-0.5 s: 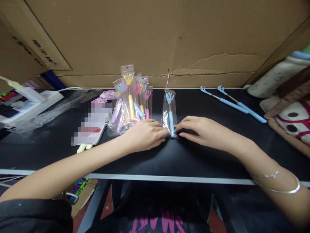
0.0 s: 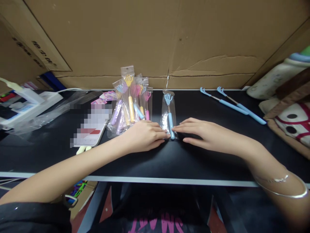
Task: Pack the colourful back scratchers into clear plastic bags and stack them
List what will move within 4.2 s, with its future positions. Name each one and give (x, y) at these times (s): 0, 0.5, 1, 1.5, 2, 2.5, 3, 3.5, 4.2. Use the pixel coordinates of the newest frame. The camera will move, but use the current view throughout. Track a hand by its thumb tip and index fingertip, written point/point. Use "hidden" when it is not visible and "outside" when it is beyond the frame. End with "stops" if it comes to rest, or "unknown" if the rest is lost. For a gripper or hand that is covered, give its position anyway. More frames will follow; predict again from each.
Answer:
left hand: (163, 139)/(167, 137) (161, 140)/(167, 136) (159, 142)/(169, 138) (158, 143)/(169, 138) (161, 140)/(168, 138) (162, 139)/(168, 137) (162, 136)/(162, 134) stops
right hand: (183, 140)/(171, 131) (190, 153)/(173, 131) (187, 156)/(171, 135) (186, 156)/(171, 134) (181, 136)/(171, 133) (177, 130)/(170, 127) (176, 133)/(168, 127) (179, 131)/(175, 128) (182, 138)/(172, 128)

